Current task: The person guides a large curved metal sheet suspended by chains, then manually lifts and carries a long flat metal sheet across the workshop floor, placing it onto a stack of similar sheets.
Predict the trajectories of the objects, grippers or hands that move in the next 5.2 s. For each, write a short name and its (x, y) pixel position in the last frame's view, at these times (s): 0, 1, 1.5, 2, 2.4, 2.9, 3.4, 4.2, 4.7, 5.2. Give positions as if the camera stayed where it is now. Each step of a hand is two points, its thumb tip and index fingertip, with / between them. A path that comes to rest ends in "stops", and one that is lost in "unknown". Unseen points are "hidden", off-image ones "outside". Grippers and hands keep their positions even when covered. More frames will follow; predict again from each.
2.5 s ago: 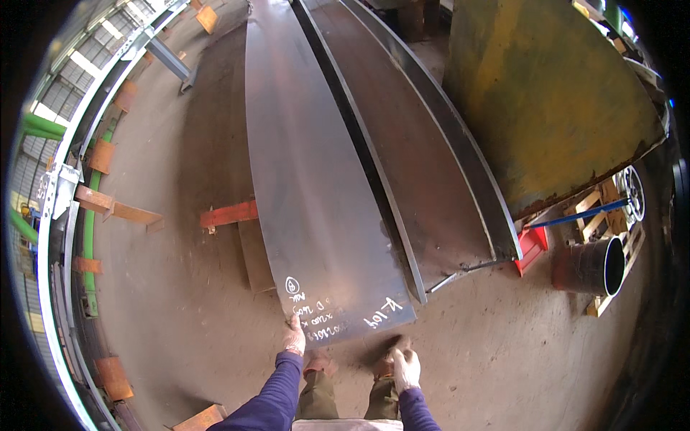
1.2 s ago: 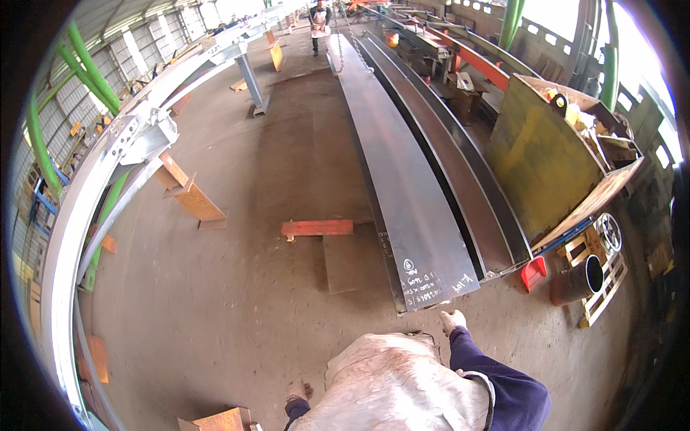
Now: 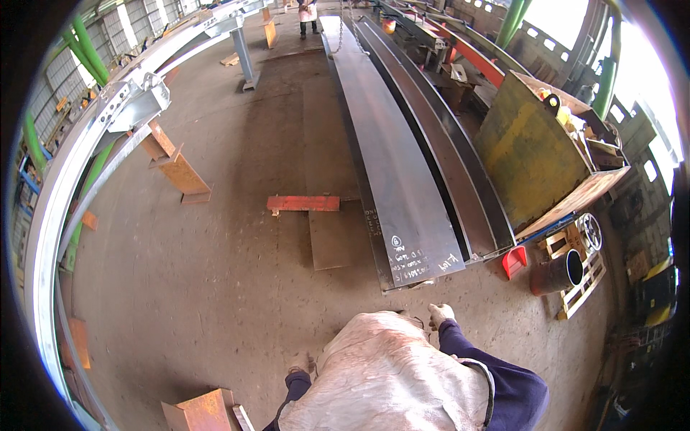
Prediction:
left hand: (306, 349)/(307, 352) (321, 341)/(318, 348) (343, 322)/(333, 323) (451, 349)/(440, 349) (500, 359)/(492, 355) (553, 394)/(548, 392) (570, 393)/(565, 392) (602, 353)/(599, 352) (618, 351)/(616, 351) (634, 341)/(632, 341)
right hand: (430, 306)/(433, 311) (448, 327)/(452, 330) (463, 392)/(460, 398) outside outside outside outside (567, 424)/(560, 427) unknown

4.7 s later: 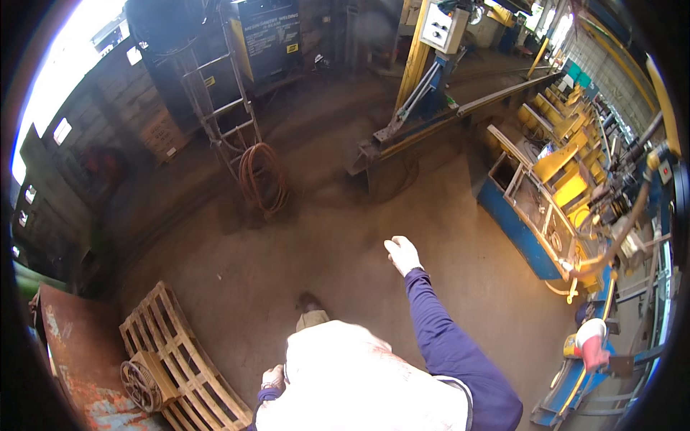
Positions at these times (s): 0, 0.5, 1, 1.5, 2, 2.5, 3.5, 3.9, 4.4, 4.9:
left hand: (280, 365)/(282, 369) (255, 228)/(256, 235) (279, 146)/(278, 154) (280, 102)/(276, 107) (321, 70)/(318, 75) (344, 60)/(340, 62) (379, 43)/(377, 46) (383, 41)/(380, 46) (366, 12)/(361, 14) (370, 16)/(372, 22)
right hand: (387, 243)/(393, 240) (386, 293)/(390, 302) (380, 141)/(381, 148) (372, 121)/(372, 130) (386, 113)/(387, 119) (413, 60)/(414, 64) (443, 59)/(442, 63) (434, 44)/(435, 47) (407, 34)/(409, 37) (402, 27)/(405, 31)

